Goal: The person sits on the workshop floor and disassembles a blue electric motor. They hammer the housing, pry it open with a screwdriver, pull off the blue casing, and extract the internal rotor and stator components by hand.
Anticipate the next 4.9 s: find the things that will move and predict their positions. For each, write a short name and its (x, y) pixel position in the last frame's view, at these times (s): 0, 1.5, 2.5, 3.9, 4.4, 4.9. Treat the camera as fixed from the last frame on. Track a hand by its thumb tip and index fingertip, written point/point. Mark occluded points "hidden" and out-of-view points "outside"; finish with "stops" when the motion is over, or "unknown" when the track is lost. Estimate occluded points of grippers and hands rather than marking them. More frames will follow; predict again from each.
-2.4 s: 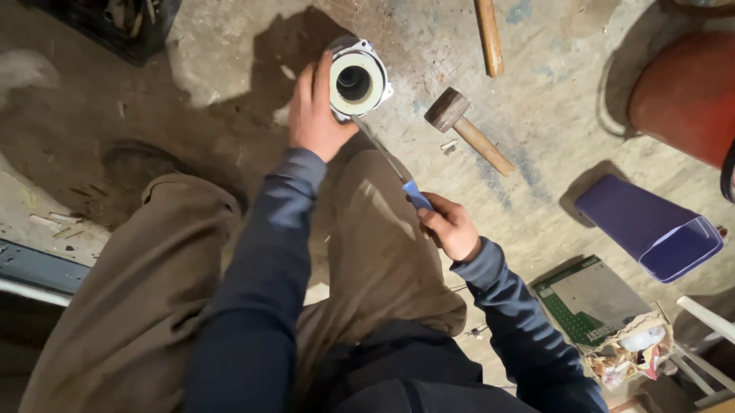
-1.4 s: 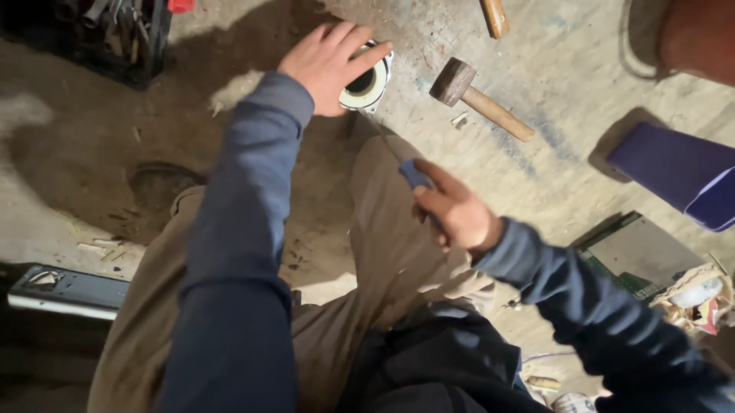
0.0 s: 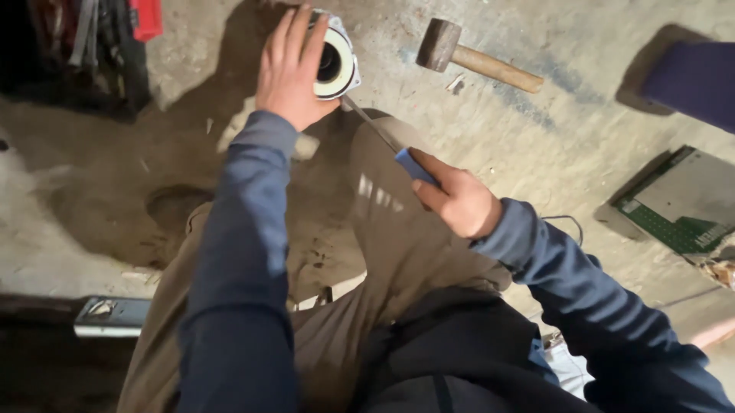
blue motor housing: (325, 57) (314, 65) (308, 79) (307, 67) (311, 75) (312, 75)
blue-handled screwdriver: (392, 146) (405, 138) hidden hidden hidden hidden
left hand: (331, 97)/(320, 17) (322, 105)/(286, 32) (270, 72)/(288, 74) (266, 71)/(282, 70) (279, 72)/(284, 76) (271, 68)/(275, 74)
right hand: (417, 188)/(410, 152) (436, 161)/(433, 147) (359, 64)/(343, 45) (313, 107)/(334, 23) (345, 49)/(350, 23) (328, 105)/(331, 98)

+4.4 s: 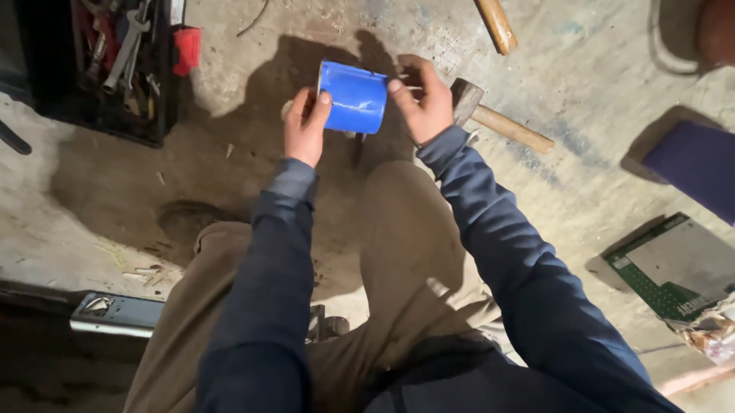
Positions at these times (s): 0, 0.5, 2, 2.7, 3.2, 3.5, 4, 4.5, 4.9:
short wooden-handled sledgehammer: (491, 118) (491, 118) (491, 118) (483, 131) (513, 193) (508, 184) (525, 202) (506, 188) outside
flat steel chisel: (358, 149) hidden (378, 85) (399, 103) (404, 133) (416, 138) (416, 134) (412, 139) (412, 147)
left hand: (323, 95)/(326, 97) (315, 90)/(317, 95) (401, 107)/(403, 96) (412, 117)/(415, 107) (407, 141)/(409, 129) (415, 146)/(421, 131) (417, 150)/(418, 137) (412, 150)/(415, 137) (410, 155)/(413, 140)
right hand: (393, 84)/(402, 60) (360, 125)/(363, 117) (457, 103)/(464, 91) (481, 150)/(497, 132) (484, 214)/(510, 185) (500, 208)/(524, 173) (507, 226)/(526, 198) (480, 214)/(493, 190) (590, 254)/(636, 236)

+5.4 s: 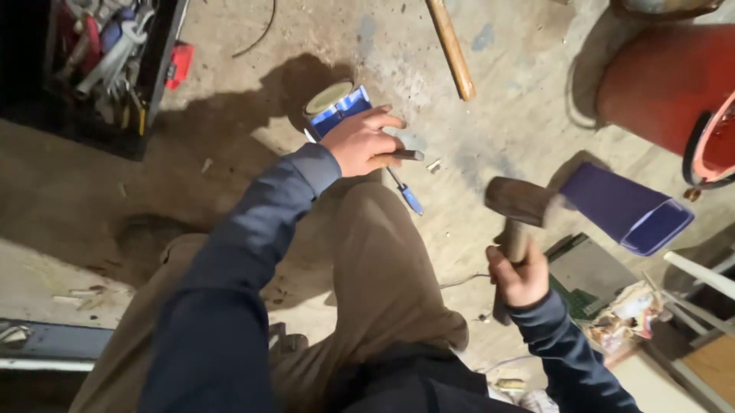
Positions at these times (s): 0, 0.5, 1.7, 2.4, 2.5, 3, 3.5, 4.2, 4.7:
blue motor housing: (340, 116) (340, 116) (340, 116) (334, 104) (332, 101) (341, 106) (340, 115) (336, 116) (332, 105)
short wooden-handled sledgehammer: (516, 232) (443, 213) (420, 157) (402, 162) (398, 168) (383, 161) (620, 278) (574, 248) (631, 244)
flat steel chisel: (399, 154) (329, 49) (188, 156) (176, 195) stops
left hand: (398, 167)/(396, 155) (336, 69)/(341, 66) (191, 165)/(184, 149) (313, 73)/(313, 71) (311, 69)/(309, 72) (319, 77)/(313, 89) (327, 80)/(324, 89) (320, 79)/(317, 89) (313, 73)/(314, 78)
right hand: (491, 249)/(497, 238) (435, 223)/(434, 223) (422, 180)/(432, 174) (391, 193)/(402, 187) (389, 198)/(397, 194) (384, 189)/(380, 202) (540, 244)/(508, 239) (432, 206)/(435, 206) (494, 219)/(491, 214)

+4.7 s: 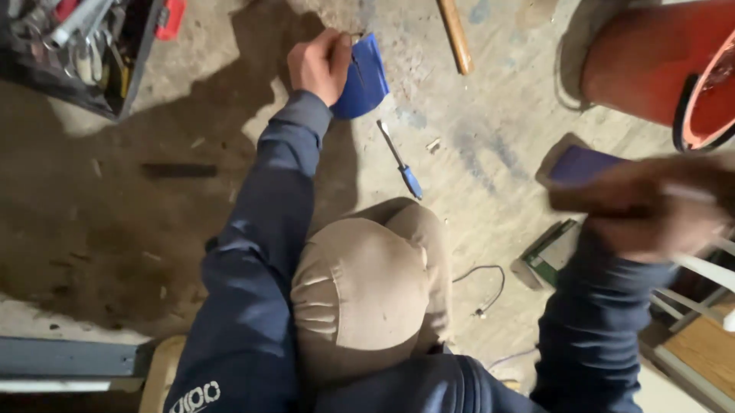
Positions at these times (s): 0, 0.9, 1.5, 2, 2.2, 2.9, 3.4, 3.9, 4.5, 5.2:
blue motor housing: (358, 77) (339, 70) (344, 87) (342, 77) (334, 76) (337, 97) (335, 80) (330, 78) (328, 71) (318, 67)
short wooden-handled sledgehammer: (672, 201) (389, 174) (382, 161) (642, 153) (377, 189) (391, 196) (511, 182) (649, 156) (503, 121) (391, 152)
left hand: (348, 38)/(345, 46) (332, 38)/(329, 51) (328, 38)/(328, 41) (327, 40)/(323, 54) (327, 41)/(318, 61) (324, 40)/(318, 58) (317, 32)/(308, 55) (313, 31)/(310, 48) (315, 27)/(308, 46) (340, 87)/(334, 64)
right hand: (541, 182)/(534, 179) (378, 207)/(382, 215) (381, 195)/(390, 206) (459, 169)/(459, 174) (368, 214)/(373, 216) (375, 218)/(377, 224) (379, 183)/(384, 189) (588, 150)/(564, 153) (455, 167)/(448, 172) (373, 182)/(374, 190)

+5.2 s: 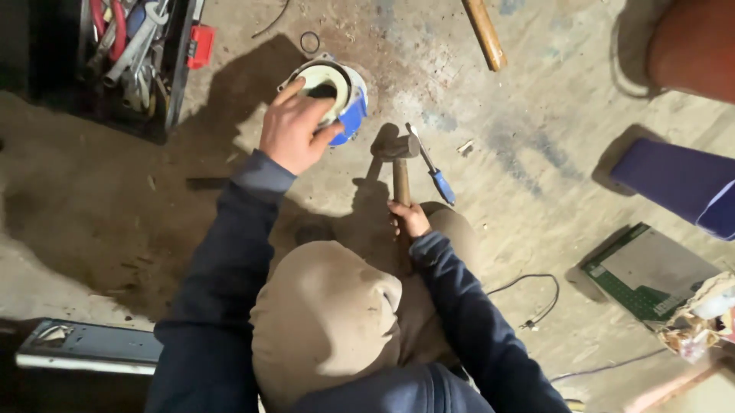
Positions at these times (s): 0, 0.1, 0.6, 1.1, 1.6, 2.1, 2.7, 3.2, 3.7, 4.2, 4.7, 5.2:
blue motor housing: (327, 100) (334, 99) (342, 119) (345, 122) (346, 128) (358, 129) (359, 168) (357, 181) (334, 181) (334, 190) (349, 222) (373, 237)
short wooden-handled sledgehammer: (400, 176) (400, 170) (417, 164) stops
left hand: (339, 122)/(331, 102) (346, 138)/(342, 116) (348, 154)/(353, 130) (357, 154)/(314, 94) (351, 162)/(310, 92) (359, 165)/(336, 88) (333, 218)/(328, 108) (331, 229)/(324, 108) (374, 245)/(342, 135) (348, 251)/(354, 125) (358, 266)/(369, 147) (381, 280)/(433, 229)
right hand: (392, 202)/(395, 210) (391, 196)/(394, 203) (390, 170)/(409, 144) (349, 148)/(370, 92) (350, 161)/(374, 98) (364, 180)/(401, 103) (375, 237)/(387, 112) (411, 261)/(407, 120) (360, 262)/(335, 203) (378, 187)/(348, 209) (382, 184)/(358, 210) (416, 193)/(360, 213)

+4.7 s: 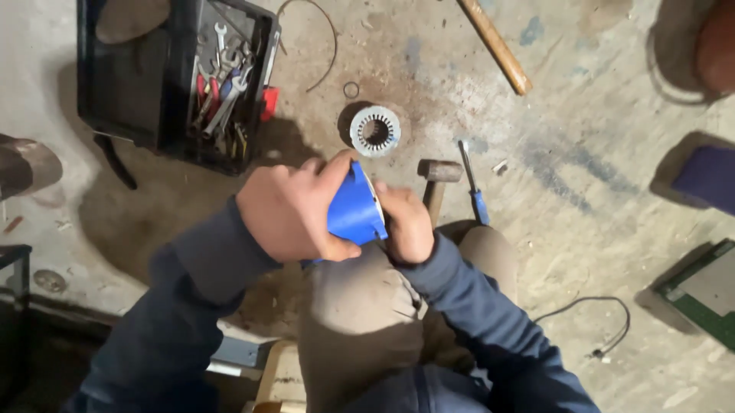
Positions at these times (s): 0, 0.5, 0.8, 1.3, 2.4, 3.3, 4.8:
blue motor housing: (348, 210) (354, 215) (357, 276) (354, 273) (349, 277) (414, 316) (410, 335)
left hand: (351, 246)/(352, 140) (366, 256)/(392, 200) (377, 293)/(376, 185) (383, 253)/(374, 200) (385, 336)/(417, 265) (393, 380)/(392, 263) (381, 383)/(382, 313)
right hand: (383, 178)/(364, 204) (397, 178)/(352, 199) (380, 273)/(378, 281) (410, 279)/(394, 293) (387, 276)/(349, 267) (460, 375)/(425, 336) (456, 353)/(424, 339)

